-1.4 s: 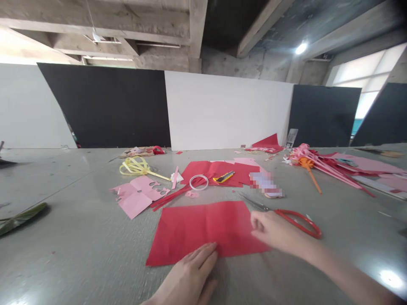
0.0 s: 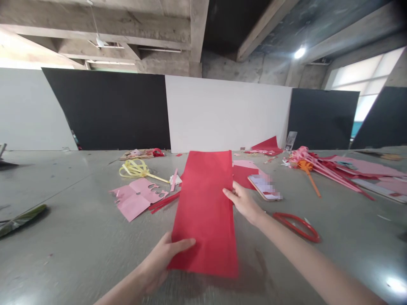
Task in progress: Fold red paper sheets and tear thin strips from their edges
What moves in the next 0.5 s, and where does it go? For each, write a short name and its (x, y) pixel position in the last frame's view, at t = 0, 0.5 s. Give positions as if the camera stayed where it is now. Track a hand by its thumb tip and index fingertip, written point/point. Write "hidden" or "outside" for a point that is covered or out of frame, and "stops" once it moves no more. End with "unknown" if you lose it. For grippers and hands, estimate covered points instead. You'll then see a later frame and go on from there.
red paper sheet: (205, 208) (200, 214)
right hand: (224, 189)/(226, 192) (222, 230)/(218, 221)

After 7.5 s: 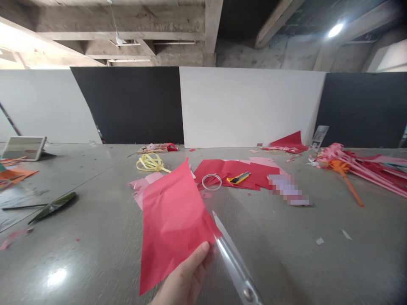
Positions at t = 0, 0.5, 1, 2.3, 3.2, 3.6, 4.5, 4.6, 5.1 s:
red paper sheet: (175, 225) (161, 214) (174, 193) hidden (253, 253) (259, 254) (250, 250) (248, 251) (247, 257)
red and yellow handled scissors: hidden hidden (278, 230) (281, 221) (293, 225) stops
left hand: (208, 242)/(206, 239) (197, 227)/(195, 225) (199, 221)/(196, 219) unknown

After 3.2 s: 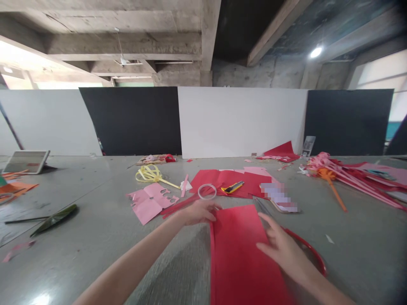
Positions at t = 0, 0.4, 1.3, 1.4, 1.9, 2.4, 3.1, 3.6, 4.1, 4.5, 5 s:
left hand: (219, 215)/(222, 211) (213, 238)/(223, 234) (211, 254)/(216, 239) (211, 253)/(217, 238) (209, 252)/(217, 238) (208, 252)/(217, 238) (213, 253)/(218, 250) (211, 252)/(220, 246) (210, 255)/(220, 238) stops
right hand: (260, 240)/(257, 213) (260, 237)/(251, 231) (256, 232)/(252, 229) (257, 231)/(253, 233) (263, 240)/(256, 242) (264, 239)/(257, 241) (264, 238)/(257, 239) (266, 239)/(260, 238) (265, 233)/(259, 233) (268, 240)/(262, 239) (263, 233)/(257, 229)

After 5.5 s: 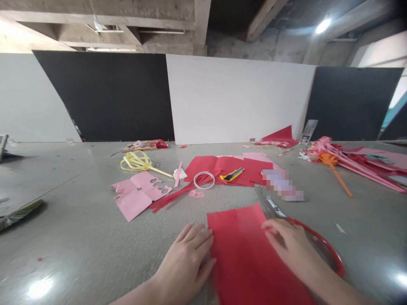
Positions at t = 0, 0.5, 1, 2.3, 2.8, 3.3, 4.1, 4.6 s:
left hand: (210, 258)/(220, 239) (209, 259)/(220, 240) (210, 258)/(220, 237) (210, 259)/(222, 240) (210, 258)/(222, 238) (208, 258)/(221, 238) (211, 258)/(221, 251) (209, 254)/(219, 237)
right hand: (272, 231)/(264, 231) (275, 240)/(266, 240) (276, 240)/(268, 242) (271, 230)/(264, 233) (273, 237)/(263, 236) (275, 239)/(266, 238) (277, 239)/(268, 240) (272, 241)/(265, 241)

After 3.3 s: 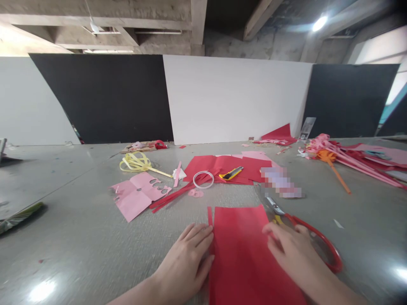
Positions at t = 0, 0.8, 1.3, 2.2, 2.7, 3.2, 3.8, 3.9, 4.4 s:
red paper sheet: (244, 260) (244, 259) (245, 253) (247, 252) (247, 255) (248, 253) (247, 256) (247, 256) (248, 246)
left hand: (208, 256)/(220, 236) (211, 256)/(221, 248) (209, 252)/(218, 235) (213, 258)/(222, 245) (213, 257)/(221, 247) (213, 257)/(221, 248) (212, 257)/(221, 247) (213, 258)/(221, 249) (214, 263)/(220, 237)
right hand: (273, 235)/(265, 235) (275, 236)/(267, 237) (270, 238)/(264, 238) (272, 230)/(264, 231) (275, 240)/(268, 242) (272, 236)/(268, 239) (278, 246)/(269, 247) (279, 245)/(269, 246) (268, 228)/(263, 228)

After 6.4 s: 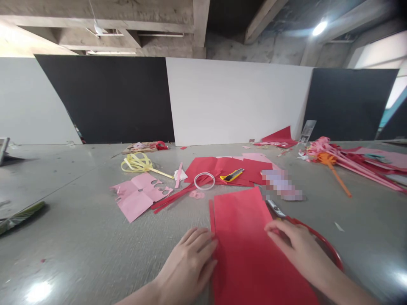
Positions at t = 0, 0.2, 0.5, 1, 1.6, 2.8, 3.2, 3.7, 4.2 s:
red paper sheet: (248, 247) (249, 243) (250, 244) (253, 252) (254, 252) (255, 243) (255, 246) (257, 249) (255, 243)
left hand: (213, 259)/(223, 250) (217, 261)/(225, 253) (220, 263)/(225, 251) (220, 264)/(225, 251) (219, 264)/(225, 250) (227, 265)/(229, 254) (227, 265)/(229, 254) (224, 265)/(230, 252) (232, 271)/(235, 266)
right hand: (273, 232)/(267, 233) (271, 229)/(261, 219) (270, 229)/(261, 223) (277, 240)/(267, 237) (276, 247)/(273, 247) (267, 226)/(262, 223) (271, 235)/(264, 235) (275, 237)/(271, 239) (270, 229)/(264, 226)

